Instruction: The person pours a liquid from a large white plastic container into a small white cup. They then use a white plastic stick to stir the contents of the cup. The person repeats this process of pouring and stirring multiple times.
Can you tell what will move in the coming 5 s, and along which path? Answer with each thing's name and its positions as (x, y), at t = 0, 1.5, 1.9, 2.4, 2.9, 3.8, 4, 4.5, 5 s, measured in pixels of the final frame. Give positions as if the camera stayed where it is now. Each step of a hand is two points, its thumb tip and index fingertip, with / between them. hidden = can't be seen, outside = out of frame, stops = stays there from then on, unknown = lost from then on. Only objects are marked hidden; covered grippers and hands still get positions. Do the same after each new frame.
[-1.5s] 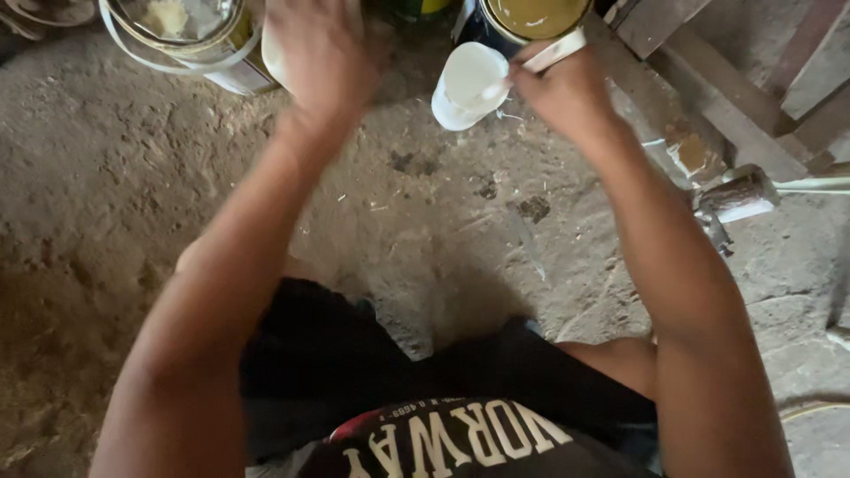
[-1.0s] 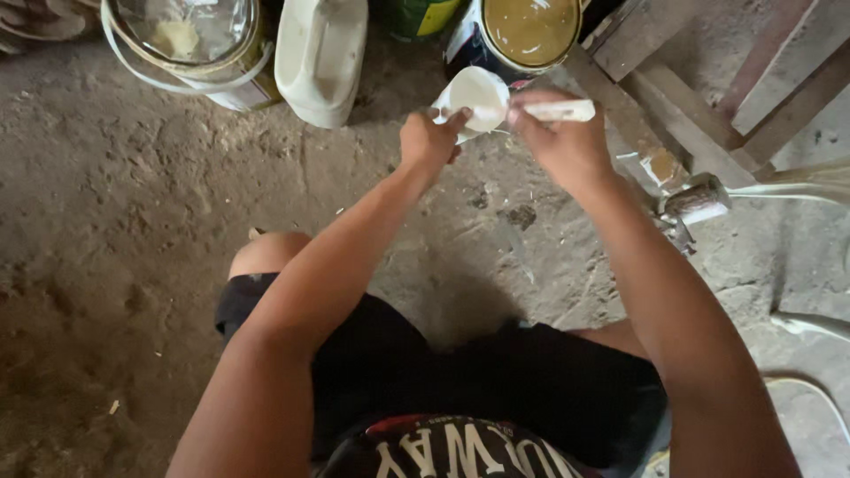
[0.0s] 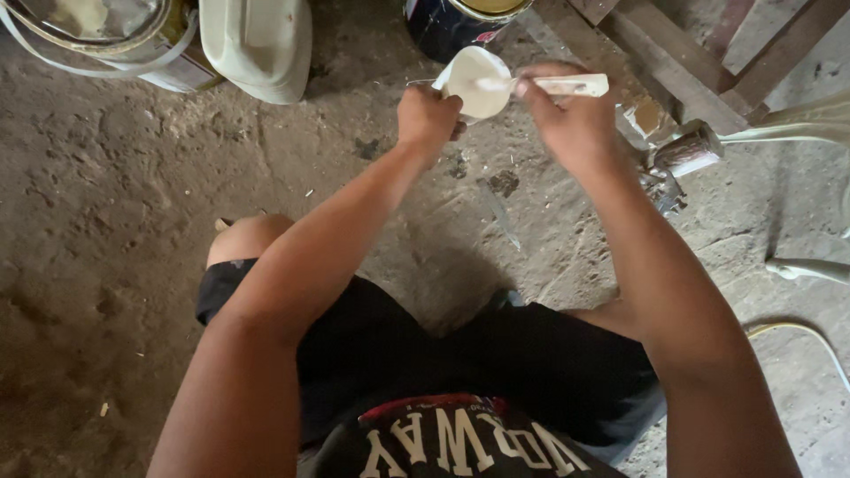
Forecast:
white stirring stick: (542, 85) (538, 82) (568, 63) (591, 57) (615, 81) (561, 65) (574, 54) (548, 72) (550, 72)
left hand: (454, 101)/(456, 104) (464, 101)/(462, 106) (462, 101)/(460, 105) (462, 100)/(461, 103) (449, 105)/(449, 97) (469, 99)/(466, 102) (476, 91)/(472, 101) stops
right hand: (521, 87)/(520, 79) (525, 82)/(524, 74) (536, 70)/(536, 67) (562, 67)/(566, 62) (593, 75)/(595, 70) (540, 66)/(541, 61) (548, 62)/(550, 57) (533, 73)/(532, 65) (534, 75)/(534, 70)

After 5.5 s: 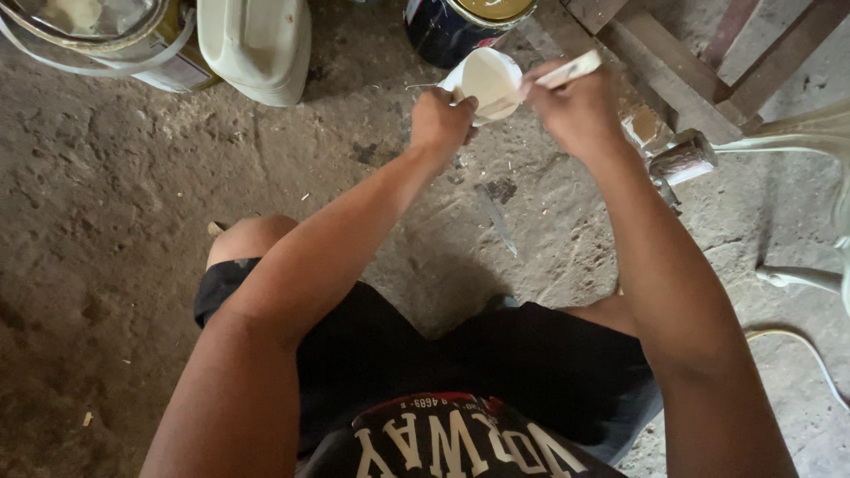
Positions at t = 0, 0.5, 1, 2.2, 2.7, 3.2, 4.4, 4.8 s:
small white plastic cup: (485, 85) (484, 84) (484, 85) (471, 99) (477, 85) stops
white stirring stick: (541, 84) (541, 82) (535, 84) (525, 103) (540, 85) (539, 87) (531, 99) (583, 72)
left hand: (474, 97)/(463, 101) (478, 93)/(465, 104) (474, 102)/(465, 107) (449, 114)/(443, 111) (459, 99)/(451, 101) (456, 97)/(448, 94) (457, 99)/(450, 105) (453, 101)/(445, 101)
right hand: (532, 82)/(529, 76) (530, 82)/(528, 74) (524, 82)/(523, 72) (513, 99)/(511, 91) (526, 87)/(521, 79) (526, 94)/(521, 83) (522, 94)/(522, 86) (559, 76)/(555, 73)

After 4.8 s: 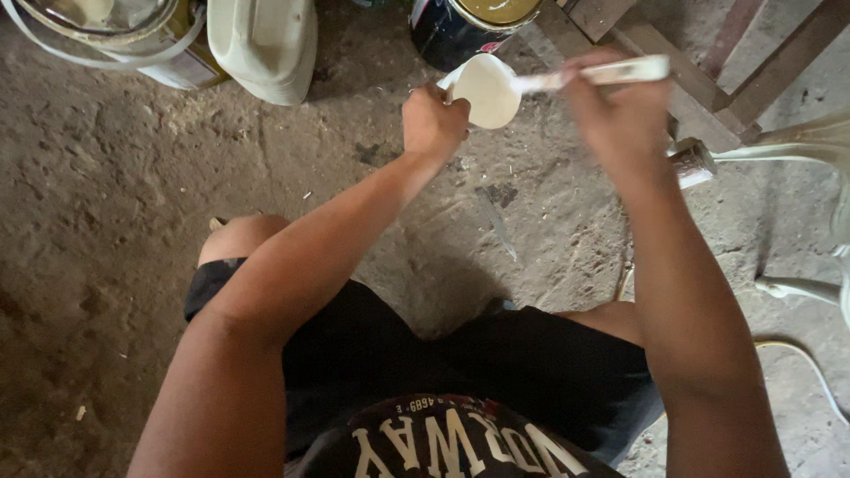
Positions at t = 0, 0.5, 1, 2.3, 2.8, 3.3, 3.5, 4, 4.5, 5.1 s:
small white plastic cup: (483, 92) (487, 92) (484, 92) (464, 90) (431, 102) stops
white stirring stick: (587, 76) (544, 96) (548, 90) (512, 67) stops
large white plastic jug: (263, 44) (263, 44) (263, 44) (263, 44) (263, 44) (294, 45) (360, 167) (523, 229) (554, 191) (570, 198)
green screw cap: hidden hidden hidden hidden hidden outside (335, 55) (491, 186) (448, 48) (479, 68)
left hand: (458, 103)/(450, 103) (464, 103)/(453, 100) (464, 104)/(456, 105) (461, 99)/(455, 115) (418, 27)/(396, 28) outside (316, 127)/(329, 81) (493, 202)/(471, 181) (443, 67)/(449, 16) (485, 83)/(460, 52)
right hand: (563, 80)/(559, 77) (531, 97)/(529, 86) (527, 100)/(526, 85) (522, 109)/(551, 119) (452, 100)/(463, 90) (282, 52)/(286, 32) (368, 138)/(371, 113) (536, 229)/(528, 210) (556, 141)/(559, 132) (555, 125)/(560, 119)

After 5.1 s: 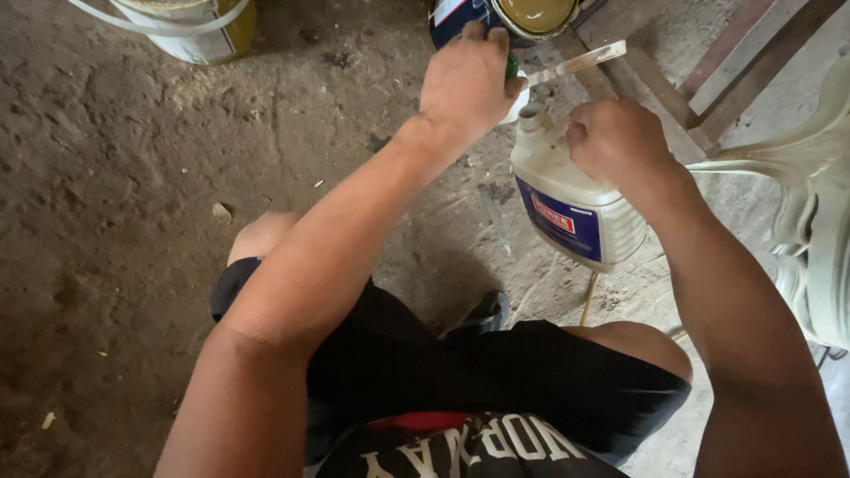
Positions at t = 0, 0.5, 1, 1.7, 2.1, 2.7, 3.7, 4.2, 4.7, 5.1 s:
large white plastic jug: (576, 194) (586, 198) (588, 201) (587, 204) (538, 196) (400, 135) (403, 126) (403, 126) (403, 126) (391, 129)
green screw cap: (510, 66) (509, 72) (508, 69) (505, 59) (490, 54) (404, 53) hidden hidden (392, 59) (380, 37)
left hand: (514, 82)/(494, 50) (503, 87)/(495, 52) (501, 85)/(493, 45) (508, 73)/(489, 46) (479, 70)/(479, 26) (420, 74)/(384, 45) (387, 103)/(391, 77) (407, 68)/(357, 40) (405, 98)/(362, 27) (388, 82)/(372, 58)
right hand: (573, 126)/(574, 121) (577, 128)/(580, 124) (573, 130)/(578, 126) (569, 129)/(579, 130) (555, 173)/(554, 162) (424, 123)/(430, 113) (608, 113)/(626, 83) (602, 115)/(619, 92) (595, 109)/(611, 89) (588, 109)/(605, 84)

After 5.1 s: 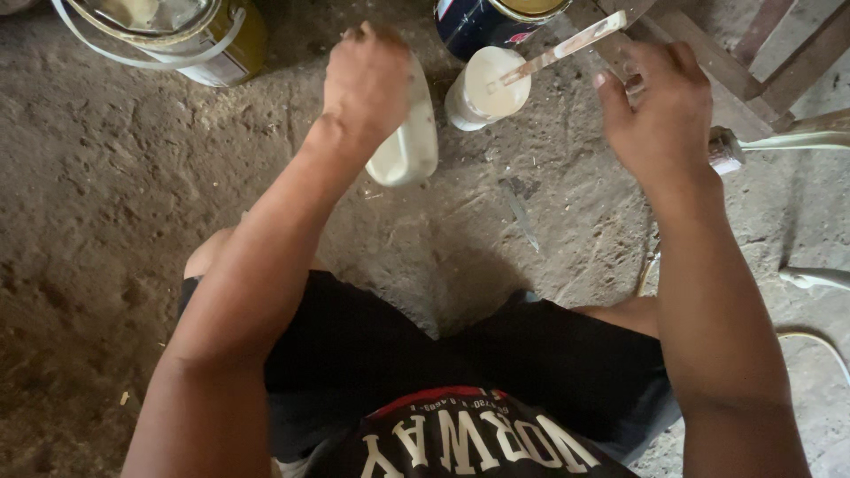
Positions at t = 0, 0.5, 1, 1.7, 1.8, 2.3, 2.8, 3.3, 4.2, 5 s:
small white plastic cup: (489, 88) (489, 88) (489, 88) (493, 82) (491, 79) (505, 89) (511, 85) stops
white stirring stick: (558, 53) (558, 53) (562, 48) (558, 65) (547, 74) (575, 68) (587, 71) (563, 82) (552, 88) (569, 84)
large white plastic jug: (402, 126) (369, 90) (344, 7) (325, 31) stops
green screw cap: (381, 35) (361, 5) hidden hidden hidden hidden hidden hidden hidden hidden
left hand: (396, 79)/(378, 57) (363, 68)/(310, 14) outside (478, 91)/(468, 103) (473, 91)/(467, 101) (481, 97)/(465, 100) (486, 98)/(476, 109) (488, 93)/(475, 96) (490, 80)/(473, 93) (488, 93)/(481, 101)
right hand: (607, 85)/(625, 55) (601, 90)/(621, 67) (543, 42)/(552, 32) (536, 71)/(534, 64) (534, 75)/(533, 67) (550, 71)/(550, 66) (563, 69)/(563, 63) (561, 75)/(558, 67) (542, 83)/(543, 77) (566, 79)/(560, 74)

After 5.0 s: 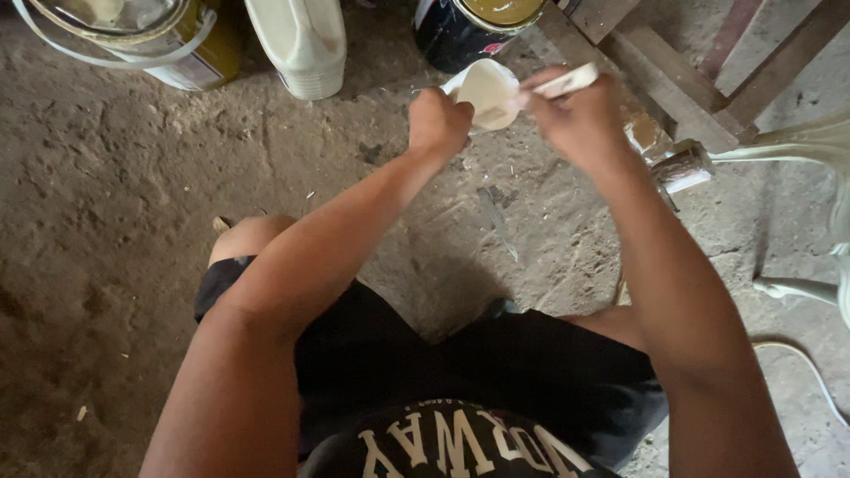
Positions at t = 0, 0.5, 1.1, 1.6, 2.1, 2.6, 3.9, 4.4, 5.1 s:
white stirring stick: (538, 94) (567, 71) (554, 82) (558, 76) (589, 64) (550, 84) (552, 74) (680, 54) (588, 71)
right hand: (539, 91)/(533, 86) (551, 75)/(550, 72) (536, 84)/(538, 79) (542, 84)/(542, 77) (573, 64)/(573, 62) (534, 90)/(539, 83) (531, 85)/(530, 74) (709, 47)/(726, 38) (565, 74)/(567, 67)

